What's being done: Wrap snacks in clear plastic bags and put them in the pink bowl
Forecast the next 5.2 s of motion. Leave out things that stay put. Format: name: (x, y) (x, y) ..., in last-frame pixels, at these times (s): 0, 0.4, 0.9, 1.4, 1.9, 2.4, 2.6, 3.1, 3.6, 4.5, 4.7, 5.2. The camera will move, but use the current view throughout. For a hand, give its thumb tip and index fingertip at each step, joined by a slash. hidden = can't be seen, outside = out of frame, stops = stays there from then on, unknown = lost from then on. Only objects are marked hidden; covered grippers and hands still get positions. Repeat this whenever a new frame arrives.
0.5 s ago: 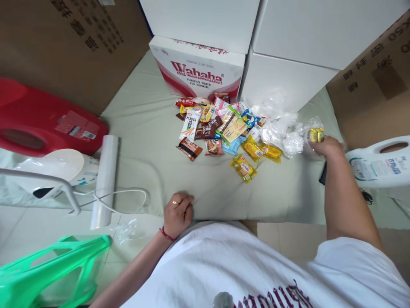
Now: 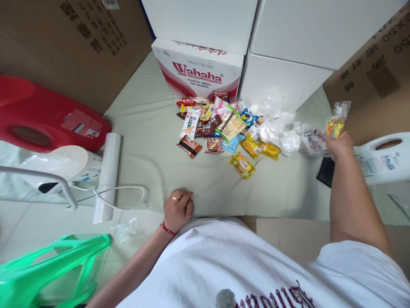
yellow snack pack in clear wrap: hidden (299, 152) (245, 166) (233, 169) (336, 137) (311, 134) (312, 136) (314, 141) stops
clear plastic bag: (272, 132) (272, 132) (272, 132) (272, 132) (272, 132) (272, 132) (294, 131) (249, 149) (230, 172) (215, 178) (218, 183) (218, 189)
left hand: (188, 200)/(194, 197) (214, 188)/(219, 177) (235, 170)/(237, 172) (237, 164)/(237, 162) (223, 168)/(227, 164) (186, 181)/(190, 177) (180, 185)/(183, 182) (203, 186)/(202, 183) (227, 177)/(221, 165) (192, 164)/(188, 167) (206, 173)/(209, 173) (186, 187)/(181, 183)

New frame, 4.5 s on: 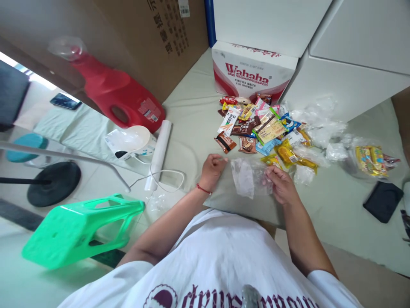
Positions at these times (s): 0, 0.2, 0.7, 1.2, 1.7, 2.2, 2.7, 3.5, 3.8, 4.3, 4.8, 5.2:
clear plastic bag: (247, 176) (250, 181) (246, 187) (224, 188) (224, 190) (228, 193) (231, 185) (234, 183) (238, 182) (234, 187) (248, 187) (228, 195)
left hand: (229, 158)/(223, 160) (242, 169)/(242, 170) (220, 178)/(214, 174) (211, 173)/(213, 168) (220, 173)/(212, 178) (232, 181)/(226, 184) (210, 173)/(210, 184) (237, 161)/(237, 162) (233, 166)/(235, 169) (233, 170)/(232, 170) (211, 202)/(214, 205) (208, 202)/(210, 198)
right hand: (266, 170)/(267, 174) (260, 175)/(259, 179) (277, 179)/(276, 184) (229, 175)/(225, 175) (234, 178)/(228, 179) (242, 181)/(235, 181) (260, 166)/(257, 164) (251, 156)/(248, 156) (261, 151)/(258, 149) (244, 164)/(246, 166) (288, 181)/(288, 185) (243, 209)/(238, 182)

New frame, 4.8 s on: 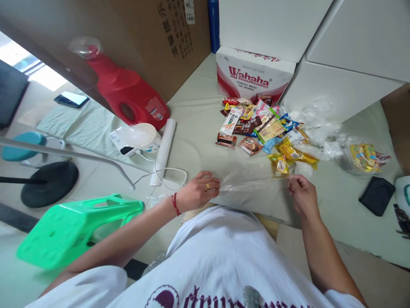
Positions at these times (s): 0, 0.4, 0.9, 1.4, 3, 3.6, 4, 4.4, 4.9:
clear plastic bag: (250, 183) (231, 191) (241, 191) (240, 187) (244, 186) (244, 186) (244, 186) (244, 186) (237, 190)
green-edged cracker packet: (269, 127) (269, 127) (269, 127) (269, 127) (266, 125) (277, 123) (240, 170) stops
left hand: (216, 195)/(219, 198) (213, 195)/(214, 191) (226, 177)/(226, 176) (212, 171)/(209, 175) (226, 171)/(232, 162) (227, 171)/(231, 161) (221, 169)/(227, 159) (212, 168)/(216, 157) (207, 194)/(213, 192)
right hand: (289, 176)/(289, 179) (246, 203)/(242, 176) (254, 179)/(252, 184) (268, 173)/(265, 174) (270, 104)/(277, 112) (284, 128)/(280, 118) (243, 172)/(238, 166) (236, 180)/(232, 165) (258, 204)/(252, 204)

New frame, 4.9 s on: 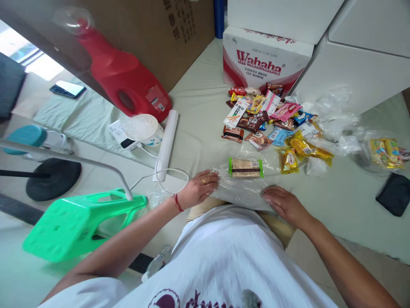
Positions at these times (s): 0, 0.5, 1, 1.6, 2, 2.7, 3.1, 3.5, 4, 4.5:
clear plastic bag: (243, 187) (247, 166) (245, 168) (240, 161) (238, 158) (238, 158) (234, 163) (233, 161) (239, 159) (242, 159)
green-edged cracker packet: (246, 169) (246, 169) (246, 169) (246, 169) (243, 164) (242, 159) (240, 164) (240, 161) stops
left hand: (213, 191)/(220, 189) (221, 149)/(219, 156) (216, 154)/(217, 155) (230, 152)/(212, 129) (220, 151)/(221, 151) (218, 151)/(221, 147) (215, 151)/(214, 152) (209, 155)/(204, 163) (223, 162)/(218, 166) (238, 160)/(227, 150)
right hand: (269, 202)/(261, 202) (277, 164)/(279, 165) (233, 146)/(232, 148) (232, 135)/(234, 139) (246, 156)/(243, 144) (252, 150)/(248, 151) (246, 171)/(233, 161) (245, 171)/(232, 169) (242, 170)/(230, 167) (259, 162)/(261, 156)

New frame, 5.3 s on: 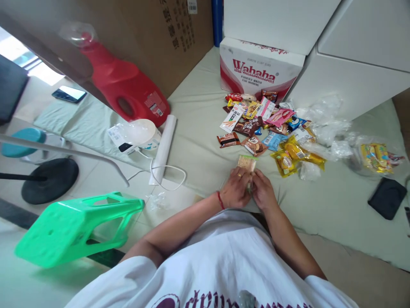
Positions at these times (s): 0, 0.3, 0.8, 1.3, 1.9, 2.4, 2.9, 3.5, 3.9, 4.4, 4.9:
clear plastic bag: (247, 167) (282, 169) (373, 149) (384, 153) stops
green-edged cracker packet: (247, 165) (282, 168) (373, 148) (385, 152) stops
clear plastic bag: (340, 150) (340, 150) (340, 150) (340, 150) (347, 145) (263, 174) (256, 162) (253, 168) (252, 166) (264, 167) (269, 170)
left hand: (250, 192)/(253, 184) (246, 189)/(250, 179) (224, 180)/(226, 175) (223, 177)/(225, 178) (248, 171)/(247, 176) (259, 160)/(261, 172) (258, 173)/(250, 173) (237, 166)/(233, 167) (243, 164)/(238, 168) (238, 165)/(234, 167) (250, 194)/(254, 195)
right hand: (252, 173)/(246, 169) (289, 171)/(286, 165) (386, 146)/(386, 153) (317, 172)/(316, 171) (331, 157)/(326, 152) (276, 177)/(273, 181) (266, 172)/(266, 171) (271, 168)/(271, 171) (250, 180)/(249, 175) (287, 175)/(285, 177) (251, 176)/(252, 173)

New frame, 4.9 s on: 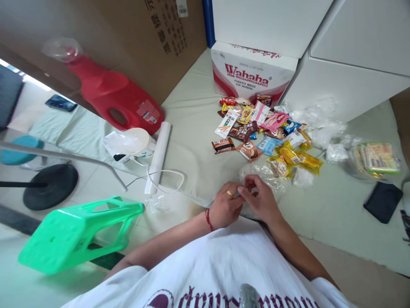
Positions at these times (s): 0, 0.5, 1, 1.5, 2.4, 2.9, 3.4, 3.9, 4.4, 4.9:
clear plastic bag: (263, 178) (261, 178) (256, 179) (246, 189) (243, 186) (248, 185) (239, 187) (241, 192) (240, 189) (227, 178)
light blue snack packet: (268, 145) (268, 145) (268, 145) (268, 145) (268, 147) (287, 143) (239, 174) (241, 175) (242, 176) (237, 175)
left hand: (244, 203)/(247, 204) (249, 183)/(244, 184) (243, 184)/(241, 186) (231, 186)/(220, 160) (204, 180)/(199, 174) (231, 178)/(235, 168) (222, 159)/(216, 144) (218, 189)/(222, 191) (230, 185)/(238, 181) (216, 187)/(223, 169)
right hand: (243, 187)/(245, 182) (254, 183)/(251, 182) (262, 185)/(257, 179) (245, 201)/(247, 200) (277, 152)/(269, 144) (283, 156)/(285, 137) (248, 162)/(247, 146) (261, 184)/(251, 183) (250, 202)/(246, 202) (247, 166)/(248, 165)

